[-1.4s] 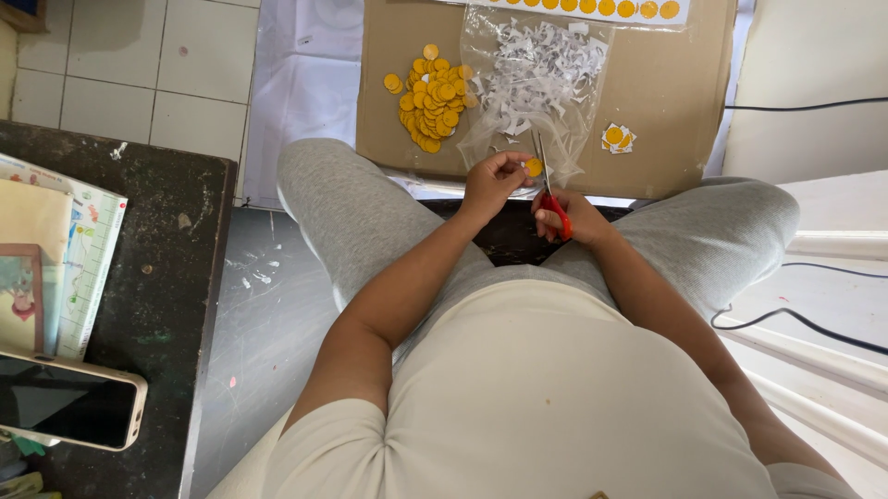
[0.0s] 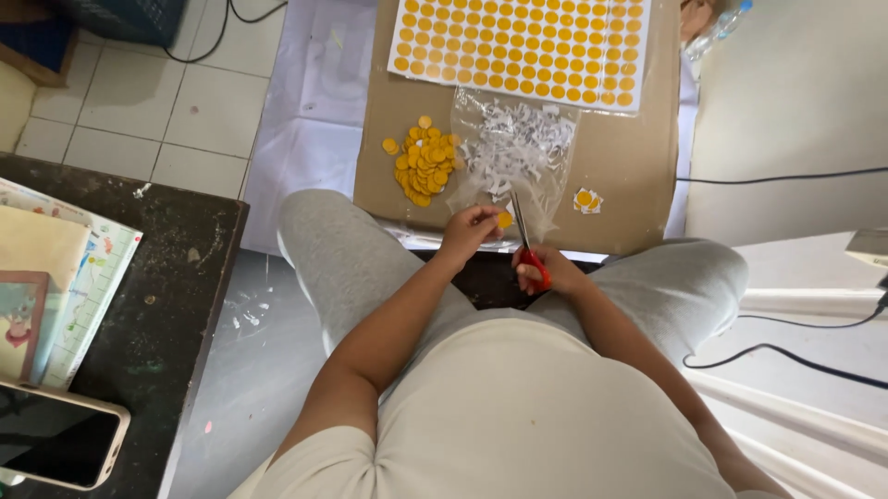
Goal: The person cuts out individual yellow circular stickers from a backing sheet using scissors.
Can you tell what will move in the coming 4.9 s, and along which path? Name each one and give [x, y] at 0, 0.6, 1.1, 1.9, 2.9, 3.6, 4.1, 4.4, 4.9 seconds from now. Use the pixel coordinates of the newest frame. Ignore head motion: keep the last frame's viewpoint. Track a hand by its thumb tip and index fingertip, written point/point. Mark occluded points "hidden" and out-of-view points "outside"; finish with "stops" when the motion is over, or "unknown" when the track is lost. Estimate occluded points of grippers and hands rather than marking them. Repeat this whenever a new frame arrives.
red-handled scissors: [526, 245] [550, 240] [572, 230] [578, 225] [576, 227] [585, 217] [593, 222] stops
trimmed yellow round sticker: [504, 219] [482, 203] hidden hidden hidden hidden hidden hidden hidden
left hand: [494, 220]/[498, 211] [480, 210]/[477, 203] [431, 180]/[431, 176] [447, 169]/[446, 172] [427, 186]/[425, 182] [422, 155]/[420, 153] outside outside [463, 169]/[447, 151]
right hand: [517, 268]/[515, 264] [533, 265]/[534, 248] [551, 249]/[552, 236] [559, 241]/[559, 229] [564, 242]/[555, 230] [573, 222]/[558, 216] [581, 230]/[568, 224] [581, 230]/[569, 223] [573, 229]/[567, 221]

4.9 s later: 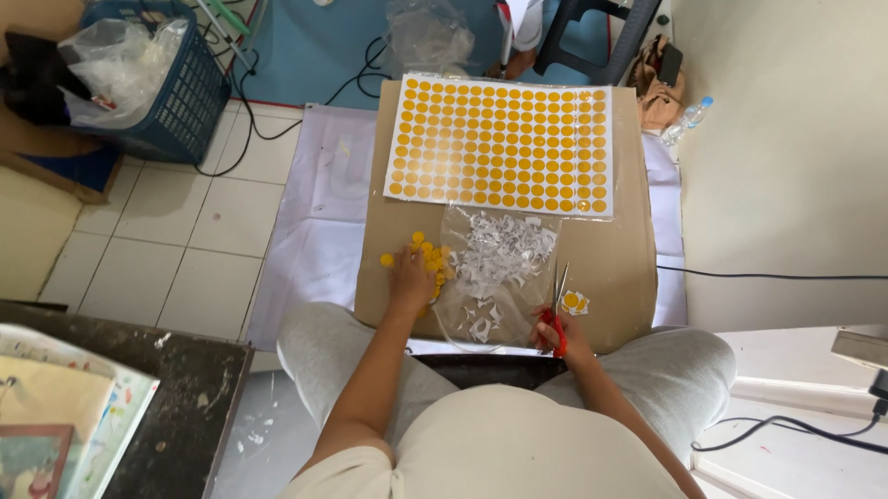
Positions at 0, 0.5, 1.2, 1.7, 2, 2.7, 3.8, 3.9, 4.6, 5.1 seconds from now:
red-handled scissors: [555, 313] [554, 308] [553, 308] [588, 292] [571, 279] [564, 279] [538, 308] [521, 319] [549, 307] [543, 304]
yellow sticker on white backing square: hidden hidden hidden hidden hidden hidden [512, 294] [497, 302] [455, 290] hidden
small stack of yellow sticker squares: [574, 302] [574, 302] [574, 302] [574, 302] [564, 290] [556, 289] [514, 307] [501, 313] hidden hidden
left hand: [432, 267]/[418, 249] [421, 275]/[403, 243] [426, 263]/[419, 253] [491, 314]/[491, 309] [507, 332]/[499, 320] [492, 320]/[501, 311] [494, 305]/[501, 298] [494, 303]/[501, 298] [467, 293]/[469, 285] [491, 322]/[494, 316]
right hand: [538, 323]/[533, 312] [534, 324]/[532, 310] [530, 322]/[532, 308] [558, 305]/[589, 291] [564, 306]/[578, 278] [555, 297]/[572, 278] [516, 312]/[533, 292] [504, 319]/[515, 298] [519, 313]/[537, 297] [517, 316]/[533, 297]

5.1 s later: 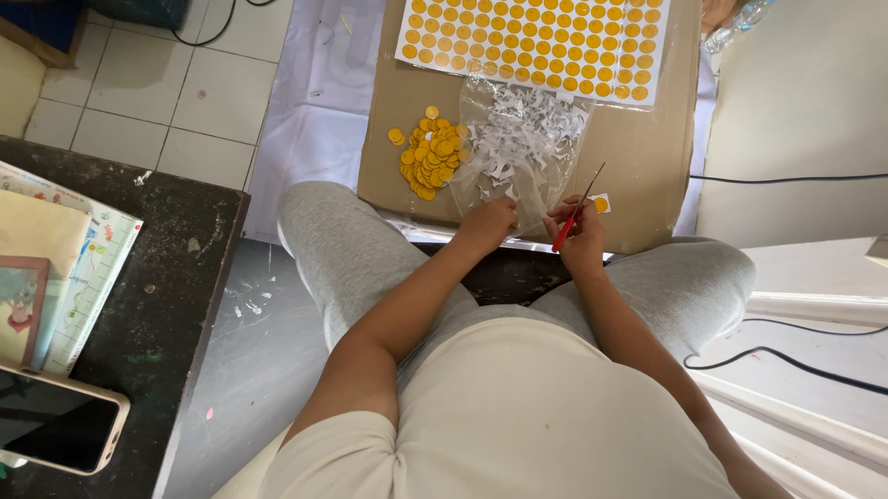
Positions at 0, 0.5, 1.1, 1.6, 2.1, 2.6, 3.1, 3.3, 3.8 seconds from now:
red-handled scissors: [577, 211] [579, 209] [566, 221] [632, 194] [595, 205] [631, 199] [599, 208] [537, 247] [530, 243]
yellow sticker on white backing square: hidden hidden hidden [516, 203] [523, 211] [511, 198] [490, 192] [490, 196] [498, 198]
left hand: [512, 228]/[516, 223] [516, 224]/[511, 220] [538, 222]/[543, 220] [510, 197]/[525, 195] [534, 216]/[533, 211] [506, 195]/[518, 191] [488, 193]/[485, 185] [489, 199]/[481, 189] [492, 199]/[492, 192]
right hand: [546, 221]/[567, 202] [547, 220]/[568, 201] [545, 223]/[559, 206] [602, 203]/[624, 192] [557, 219]/[579, 197] [594, 198]/[615, 193] [576, 207]/[583, 197] [523, 258]/[524, 246] [512, 263]/[515, 249]

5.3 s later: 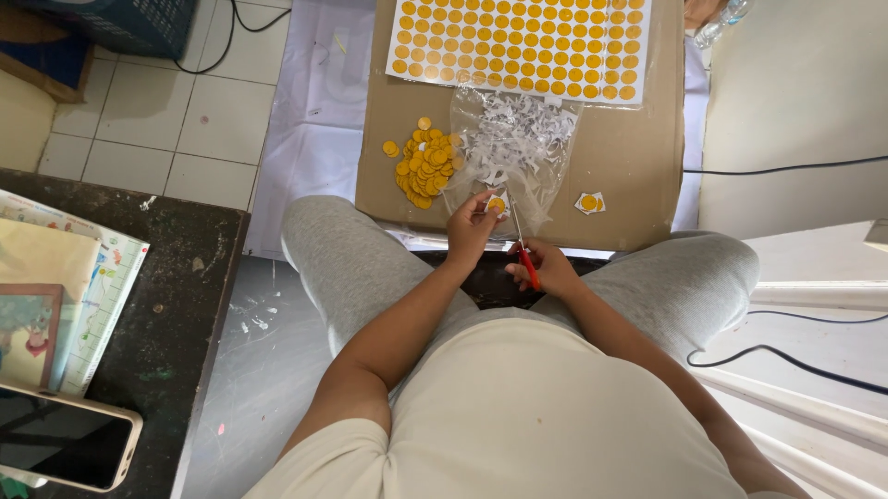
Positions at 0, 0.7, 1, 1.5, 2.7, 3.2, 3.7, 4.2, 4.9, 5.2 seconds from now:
yellow sticker on white backing square: [497, 205] [498, 207] [505, 209] [499, 207] [511, 212] stops
left hand: [496, 209]/[493, 191] [497, 208]/[493, 191] [505, 212]/[500, 199] [495, 209]/[496, 199] [509, 213]/[506, 201] [509, 214]/[506, 201] [511, 216]/[509, 202] stops
right hand: [507, 270]/[510, 253] [506, 270]/[510, 254] [505, 271]/[508, 255] [505, 271]/[508, 254] [514, 258]/[507, 250] [518, 256]/[507, 248] stops

